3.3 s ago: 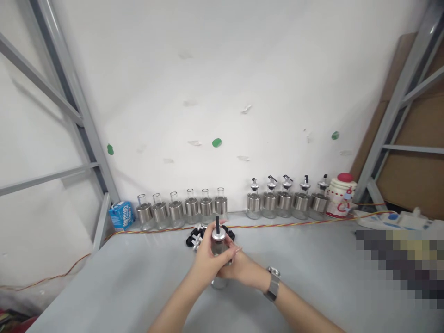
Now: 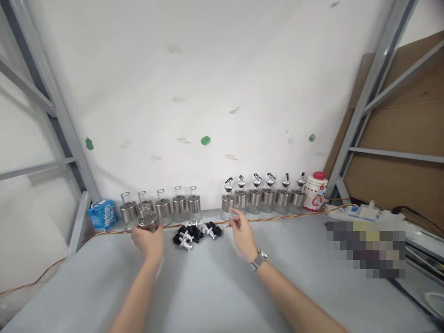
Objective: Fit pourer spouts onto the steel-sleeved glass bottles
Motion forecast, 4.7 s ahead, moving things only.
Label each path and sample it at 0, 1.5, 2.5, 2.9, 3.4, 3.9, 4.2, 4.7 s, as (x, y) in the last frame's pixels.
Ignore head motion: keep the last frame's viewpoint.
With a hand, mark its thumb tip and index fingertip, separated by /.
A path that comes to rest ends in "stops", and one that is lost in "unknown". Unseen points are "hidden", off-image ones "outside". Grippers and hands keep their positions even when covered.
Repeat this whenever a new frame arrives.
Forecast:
open steel-sleeved glass bottle: (148, 221) (155, 228) stops
chrome pourer spout: hidden hidden (200, 232) (208, 235) (208, 237) stops
black pourer stopper: hidden (224, 229) (223, 227) (218, 231) (217, 231) (216, 233) stops
left hand: (162, 221)/(144, 221) (199, 234)/(193, 228) (201, 226)/(194, 234) (207, 232)/(204, 233) (208, 235)/(207, 230) (218, 245)/(211, 226) (214, 245)/(210, 226) (215, 236)/(213, 239)
right hand: (232, 219)/(231, 210) (223, 227)/(224, 226) (223, 224)/(222, 222) (222, 224)/(216, 227) (222, 225)/(217, 227) (219, 228)/(216, 227) stops

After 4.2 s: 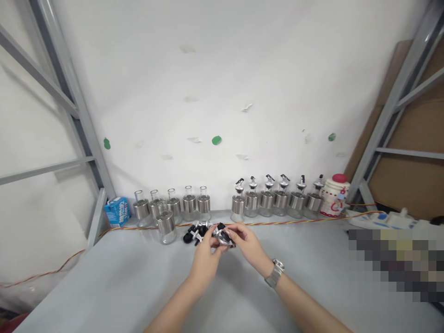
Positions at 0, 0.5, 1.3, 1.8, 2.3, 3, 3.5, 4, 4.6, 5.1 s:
chrome pourer spout: (221, 237) (221, 238) (225, 242) (226, 243) (227, 246) (229, 245) (229, 245) (229, 240) (230, 244) (230, 244)
black pourer stopper: (225, 236) (224, 233) hidden hidden (230, 244) (234, 243) (233, 243) (235, 238) (234, 243) (234, 243)
left hand: (224, 246)/(220, 226) (225, 237)/(223, 239) (228, 247)/(226, 257) (232, 245)/(227, 257) (226, 240)/(220, 259) (229, 250)/(229, 260) (232, 249)/(230, 261) (227, 236)/(229, 255) (235, 243)/(232, 259) (230, 240)/(229, 256)
right hand: (229, 230)/(226, 229) (228, 231)/(225, 230) (230, 234)/(228, 244) (229, 232)/(229, 245) (230, 234)/(234, 248) (231, 231)/(235, 247) (230, 231)/(233, 248) (238, 221)/(241, 244) (234, 230)/(240, 246) (232, 228)/(236, 248)

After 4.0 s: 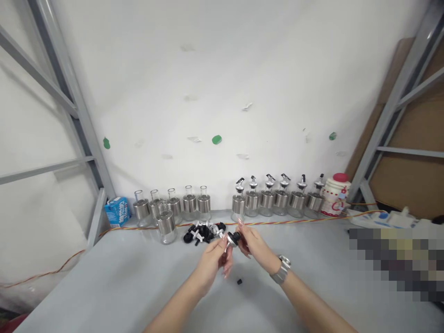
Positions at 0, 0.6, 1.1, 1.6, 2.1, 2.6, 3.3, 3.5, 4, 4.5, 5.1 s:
chrome pourer spout: (229, 240) (231, 243) (231, 244) (221, 233) (224, 238) (224, 240) (225, 238) (225, 239) (228, 242) (226, 240) (225, 238)
black pourer stopper: (235, 238) (235, 243) (235, 243) (224, 228) hidden hidden (231, 239) (231, 240) (233, 242) (226, 237) (225, 234)
left hand: (227, 236)/(230, 255) (235, 243)/(232, 259) (231, 240)/(229, 256) (218, 228)/(225, 244) (223, 237)/(223, 252) (227, 240)/(223, 257) (223, 237)/(225, 253) (225, 243)/(227, 254) (229, 246)/(228, 258) (227, 246)/(226, 232) (226, 242)/(225, 231)
right hand: (238, 221)/(242, 244) (234, 230)/(240, 246) (233, 228)/(236, 248) (234, 234)/(234, 236) (228, 244)/(231, 244) (229, 244)/(232, 254) (229, 245)/(231, 243) (231, 244)/(233, 243) (233, 245)/(236, 247) (234, 242)/(223, 224) (232, 241)/(220, 225)

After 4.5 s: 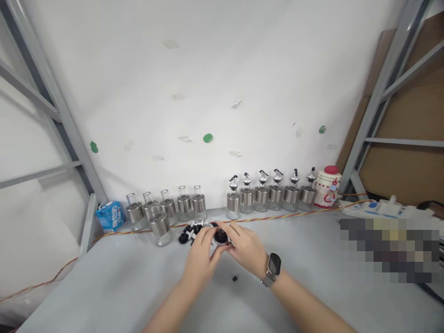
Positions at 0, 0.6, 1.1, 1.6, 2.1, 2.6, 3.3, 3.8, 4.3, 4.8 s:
chrome pourer spout: (221, 239) (220, 237) (223, 243) (224, 245) (221, 242) (222, 250) (220, 244) (199, 226) (201, 228) (206, 232)
small black spout cap: (234, 278) (234, 278) (234, 278) (234, 278) (234, 278) (234, 278) (234, 278) (234, 279) (229, 262) (224, 232)
left hand: (222, 244)/(221, 231) (221, 241)/(219, 230) (218, 242)/(216, 245) (219, 243)/(216, 245) (218, 242)/(212, 247) (222, 246)/(217, 251) (221, 240)/(218, 230) (196, 222)/(195, 220) (199, 223)/(197, 228) (204, 226)/(204, 228)
right hand: (229, 240)/(218, 223) (227, 239)/(215, 224) (223, 245)/(224, 237) (225, 242)/(225, 242) (223, 243)/(220, 240) (225, 249)/(230, 254) (226, 246)/(225, 249) (242, 283)/(236, 277) (237, 266)/(231, 264) (224, 234)/(228, 231)

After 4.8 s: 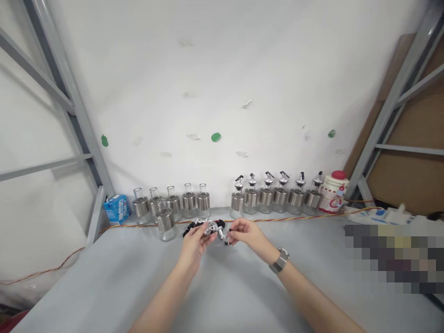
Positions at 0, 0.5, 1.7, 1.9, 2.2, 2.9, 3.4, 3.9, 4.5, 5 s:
chrome pourer spout: (210, 229) (216, 229) (214, 232) (214, 231) (214, 231) (214, 230) (214, 230) (217, 233) stops
left hand: (209, 223)/(208, 226) (218, 227)/(220, 221) (218, 230)/(218, 225) (217, 229)/(217, 225) (217, 229)/(217, 225) (216, 228)/(216, 224) (215, 228)/(215, 225) (219, 229)/(218, 227) (222, 232)/(219, 229) (224, 234)/(220, 226)
right hand: (228, 232)/(232, 230) (225, 238)/(224, 240) (229, 233)/(234, 234) (230, 230)/(233, 232) (228, 233)/(232, 232) (228, 230)/(232, 232) (228, 230)/(232, 231) (227, 230)/(232, 231) (229, 227)/(235, 228) (228, 227)/(231, 228)

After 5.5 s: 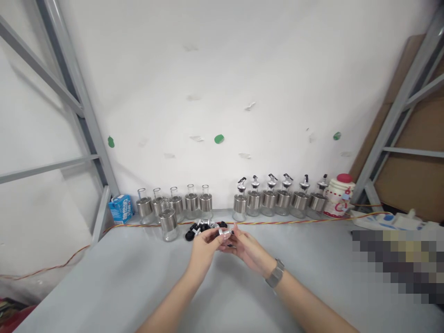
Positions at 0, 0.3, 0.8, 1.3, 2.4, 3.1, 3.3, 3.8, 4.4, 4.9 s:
chrome pourer spout: (223, 234) (224, 234) (225, 232) (207, 231) (214, 237) (211, 238) (214, 238) (216, 239) (216, 237) (219, 239)
black pourer stopper: hidden hidden hidden (204, 236) hidden (209, 244) hidden hidden hidden hidden
black spout lever: hidden hidden hidden (232, 245) (232, 245) (233, 243) (232, 232) (223, 237) (232, 231) (228, 234)
left hand: (227, 234)/(227, 229) (228, 237)/(229, 229) (228, 237)/(228, 229) (206, 220)/(210, 222) (220, 229)/(218, 232) (213, 227)/(214, 234) (220, 231)/(218, 235) (225, 235)/(218, 237) (223, 231)/(223, 231) (232, 237)/(229, 243)
right hand: (235, 225)/(223, 233) (233, 229)/(222, 233) (236, 225)/(224, 231) (233, 239)/(233, 234) (226, 246)/(229, 242) (231, 242)/(231, 244) (229, 233)/(231, 235) (226, 245)/(219, 234) (233, 228)/(235, 228) (230, 231)/(231, 234)

